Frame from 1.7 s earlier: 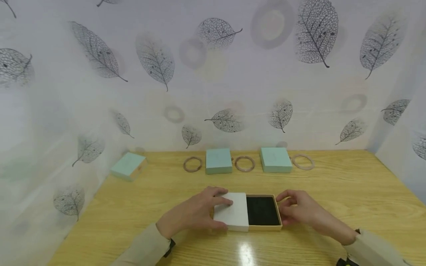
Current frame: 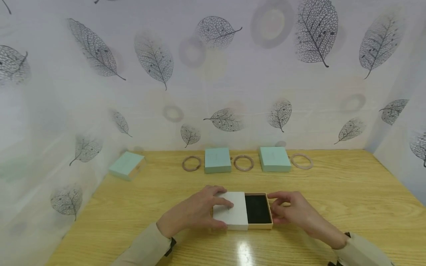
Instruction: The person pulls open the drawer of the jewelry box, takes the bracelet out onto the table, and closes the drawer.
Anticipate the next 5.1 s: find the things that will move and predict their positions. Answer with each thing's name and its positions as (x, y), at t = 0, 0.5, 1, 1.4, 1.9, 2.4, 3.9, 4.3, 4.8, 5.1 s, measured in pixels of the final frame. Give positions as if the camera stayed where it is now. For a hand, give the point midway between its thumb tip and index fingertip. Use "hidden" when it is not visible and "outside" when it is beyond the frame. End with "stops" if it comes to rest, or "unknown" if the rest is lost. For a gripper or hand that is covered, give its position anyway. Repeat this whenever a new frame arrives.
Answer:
right hand: (271, 203) (267, 203) (264, 203) (264, 203) (262, 203) (260, 203) (255, 203) (252, 203) stops

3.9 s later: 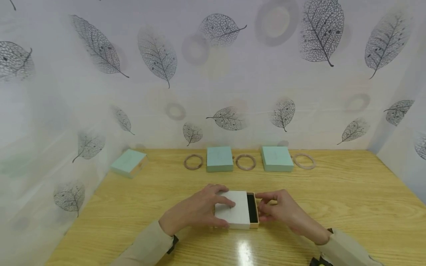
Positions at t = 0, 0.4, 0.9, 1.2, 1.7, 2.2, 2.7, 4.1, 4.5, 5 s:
white jewelry box: (233, 209) (233, 210) (233, 209) (233, 210) (233, 209) (232, 209) (233, 209) (186, 189) (171, 181) (168, 176)
right hand: (257, 203) (254, 202) (253, 202) (252, 202) (250, 202) (248, 203) (253, 200) (275, 199) stops

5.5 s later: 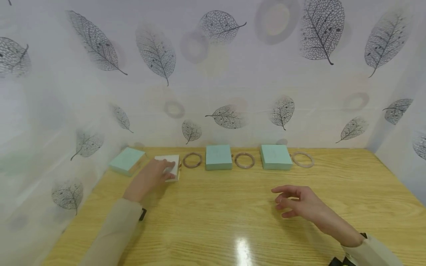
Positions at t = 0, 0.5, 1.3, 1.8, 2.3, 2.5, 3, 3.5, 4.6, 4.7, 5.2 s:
white jewelry box: (166, 168) (168, 162) (168, 158) stops
mint green jewelry box: (127, 161) (127, 161) (127, 161) (127, 161) (125, 168) (129, 180) (150, 197) (157, 199) (205, 206) (205, 206) (194, 205)
left hand: (174, 170) (175, 164) (176, 161) (161, 156) (132, 181) (135, 190) (156, 197) (162, 200) (208, 209) (208, 209) (197, 208)
right hand: (275, 197) (275, 197) (276, 198) (277, 197) (278, 198) (277, 198) (278, 199) (277, 200) (255, 205) (248, 204) (214, 201)

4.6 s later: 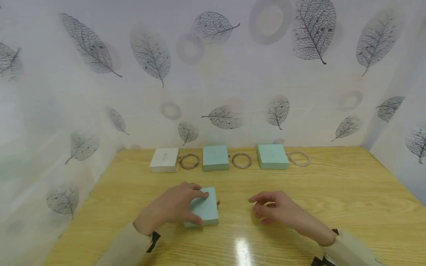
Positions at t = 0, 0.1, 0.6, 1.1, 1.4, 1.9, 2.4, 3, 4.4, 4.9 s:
mint green jewelry box: (201, 207) (201, 207) (190, 206) (187, 205) (184, 204) stops
left hand: (205, 210) (205, 210) (194, 210) (191, 209) (190, 208) stops
right hand: (252, 205) (245, 204) (211, 202) (201, 200) (200, 200) (199, 197) (201, 197) (205, 196) (212, 196) (217, 196)

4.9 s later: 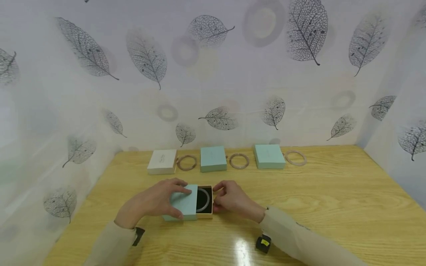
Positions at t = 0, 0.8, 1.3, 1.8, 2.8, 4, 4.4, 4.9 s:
pale bangle bracelet: (199, 199) (199, 199) (199, 199) (199, 199) (199, 199) (210, 198) stops
right hand: (215, 197) (218, 197) (221, 197) (224, 197) (230, 196) (219, 192) (221, 193) (217, 190)

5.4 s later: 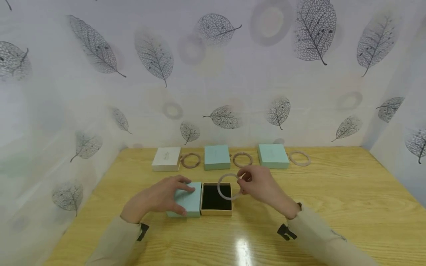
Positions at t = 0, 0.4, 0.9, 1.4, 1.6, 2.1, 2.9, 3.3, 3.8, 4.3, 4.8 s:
pale bangle bracelet: (230, 187) (246, 186) (252, 190) (251, 193) (251, 193) (250, 192) (249, 192) (249, 193) hidden hidden hidden
right hand: (237, 180) (254, 180) (259, 185) (259, 187) (259, 187) (258, 188) (257, 187) (246, 190) (234, 195) (232, 193) (229, 190)

